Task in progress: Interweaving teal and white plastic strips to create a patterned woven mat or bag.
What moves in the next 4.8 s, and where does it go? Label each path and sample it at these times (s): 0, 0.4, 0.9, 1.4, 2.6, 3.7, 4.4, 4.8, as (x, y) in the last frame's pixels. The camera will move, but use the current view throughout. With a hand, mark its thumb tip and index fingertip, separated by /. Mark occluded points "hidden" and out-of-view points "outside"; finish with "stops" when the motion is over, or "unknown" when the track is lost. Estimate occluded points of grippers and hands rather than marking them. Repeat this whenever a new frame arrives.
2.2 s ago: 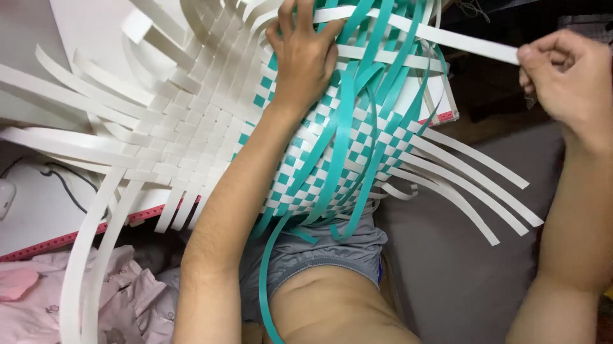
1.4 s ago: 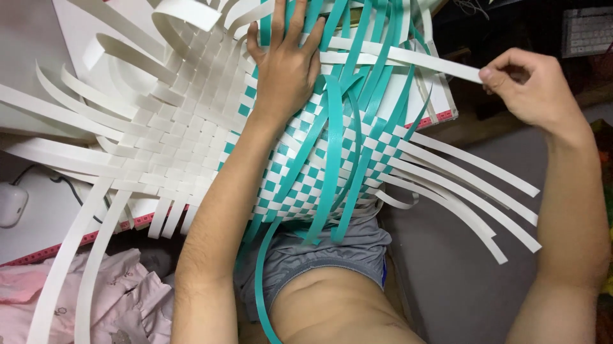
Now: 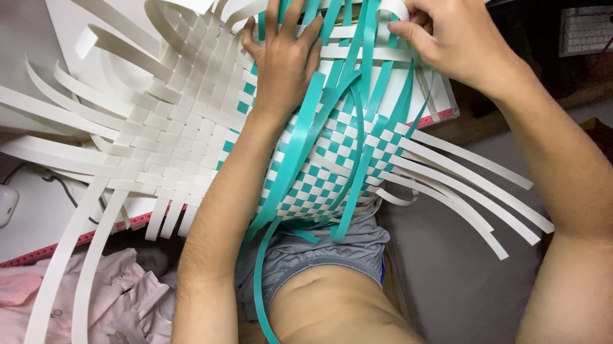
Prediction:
long white plastic strip: (383, 24) (391, 33) (398, 41) (395, 41) (380, 17) (388, 25) (386, 20) (387, 31)
left hand: (315, 40)/(322, 23) (314, 40)/(319, 22) (314, 41)/(321, 22) (317, 41)/(322, 22) (317, 40)/(322, 20) (317, 39)/(322, 22) (316, 36)/(324, 3) (313, 37)/(322, 9)
right hand: (393, 26)/(408, 32) (420, 59)/(453, 53) (429, 59)/(454, 57) (423, 57)/(455, 63) (385, 29)/(411, 27) (397, 34)/(405, 32) (386, 57)/(413, 42) (409, 41)/(410, 33)

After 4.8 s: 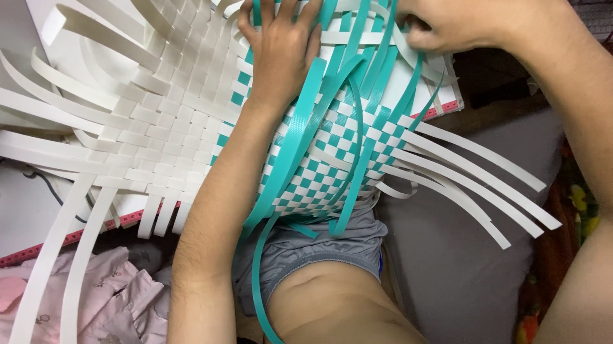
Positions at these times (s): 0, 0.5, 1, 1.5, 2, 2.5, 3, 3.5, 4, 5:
teal and white woven mat: (239, 136) (239, 136) (243, 136) (240, 137) (239, 137) (241, 137) (240, 137) (243, 136) (243, 136) (246, 122)
long white plastic strip: (388, 19) (387, 20) (399, 13) (390, 18) (382, 12) (397, 10) (385, 10) (385, 10) (385, 10) (393, 41)
left hand: (312, 25)/outside (311, 23)/outside (311, 27)/(323, 3) (312, 27)/(321, 4) (314, 26)/(323, 2) (313, 25)/outside (314, 25)/outside (304, 18)/outside (307, 21)/(320, 0) (298, 38)/(312, 15)
right hand: (411, 30)/(412, 21) (450, 35)/(440, 24) (473, 20)/(467, 11) (432, 11)/(433, 30) (425, 20)/(433, 17) (432, 21)/(459, 15) (458, 21)/(449, 14) (496, 36)/(483, 26) (425, 39)/outside (410, 52)/(410, 35)

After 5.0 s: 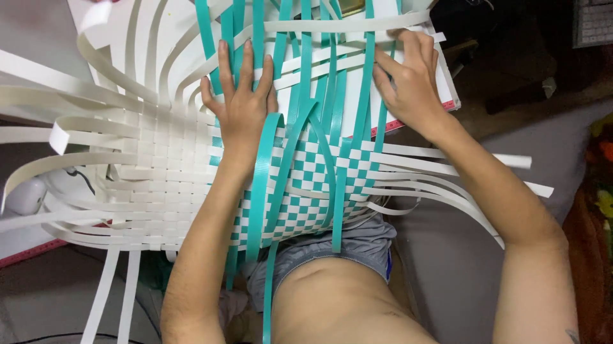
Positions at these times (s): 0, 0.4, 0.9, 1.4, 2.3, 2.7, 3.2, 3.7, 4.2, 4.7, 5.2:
teal and white woven mat: (235, 167) (234, 170) (209, 172) (224, 177) (233, 178) (229, 178) stops
long white plastic strip: (352, 61) (349, 60) (323, 71) (324, 73) (325, 74) (328, 71) (322, 83) (326, 91) (294, 86) stops
left hand: (265, 77)/(270, 58) (260, 76)/(271, 69) (216, 116)/(216, 100) (246, 121)/(249, 115) (270, 110)/(278, 101) (260, 105)/(269, 99) (237, 108)/(240, 81) (238, 110)/(241, 79) (240, 114)/(241, 82) (245, 116)/(241, 82) (238, 114)/(241, 83)
right hand: (374, 65)/(371, 49) (380, 83)/(374, 59) (381, 77)/(381, 66) (398, 84)/(401, 83) (400, 76)/(404, 69) (410, 70)/(416, 76) (409, 87)/(419, 95) (409, 100)/(410, 103) (412, 67)/(412, 65) (304, 58)/(295, 59) (300, 52)/(300, 53)

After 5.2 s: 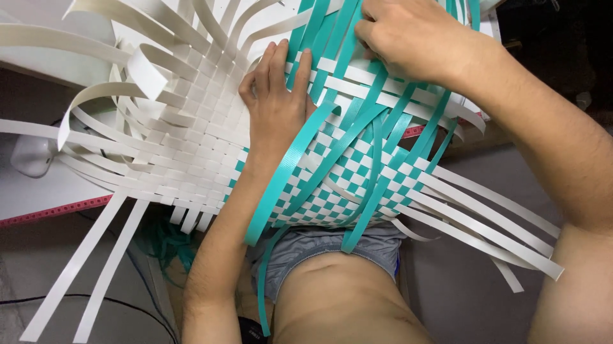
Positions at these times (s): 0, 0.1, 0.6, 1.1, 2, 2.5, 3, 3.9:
left hand: (290, 86)/(307, 54) (292, 88)/(308, 56) (305, 97)/(309, 55) (298, 89)/(309, 55) (283, 102)/(293, 42) (288, 100)/(294, 42) (300, 88)/(297, 42) (298, 87)/(297, 43)
right hand: (376, 40)/(375, 41) (372, 36)/(373, 37) (352, 34)/(368, 45) (360, 31)/(371, 42) (361, 35)/(371, 41) (362, 35)/(371, 43) (362, 37)/(368, 41) (393, 46)/(389, 39)

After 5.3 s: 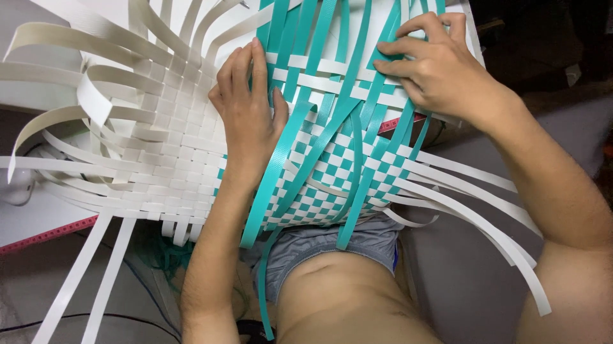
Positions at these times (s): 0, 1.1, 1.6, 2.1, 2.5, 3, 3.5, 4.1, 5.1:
long white plastic strip: (366, 75) (366, 73) (364, 75) (369, 72) (376, 73) (376, 72) (376, 69) (382, 72) (372, 73)
left hand: (270, 90)/(259, 45) (299, 89)/(310, 63) (285, 91)/(306, 59) (287, 89)/(308, 61) (280, 88)/(285, 53) (281, 87)/(290, 55) (250, 99)/(271, 58) (258, 95)/(279, 58) (283, 102)/(301, 62)
right hand: (397, 66)/(378, 68) (382, 79)/(336, 69) (343, 96)/(320, 64) (332, 100)/(311, 63) (321, 98)/(303, 65) (320, 93)/(302, 64) (323, 85)/(300, 59) (318, 75)/(293, 47) (356, 65)/(319, 61)

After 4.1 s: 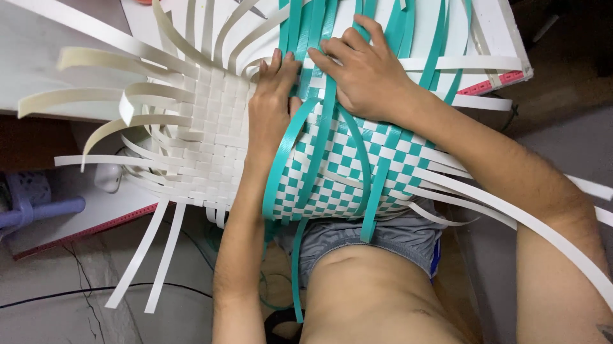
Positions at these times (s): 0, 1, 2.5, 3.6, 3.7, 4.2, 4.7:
left hand: (284, 98)/(300, 62) (309, 102)/(320, 64) (319, 98)/(324, 67) (307, 75)/(325, 66) (316, 85)/(325, 65) (322, 72)/(335, 30) (308, 61)/(322, 29)
right hand: (339, 74)/(312, 51) (374, 60)/(336, 60) (371, 85)/(356, 84) (389, 102)/(363, 85) (384, 101)/(361, 85) (386, 115)/(368, 89) (385, 122)/(371, 96)

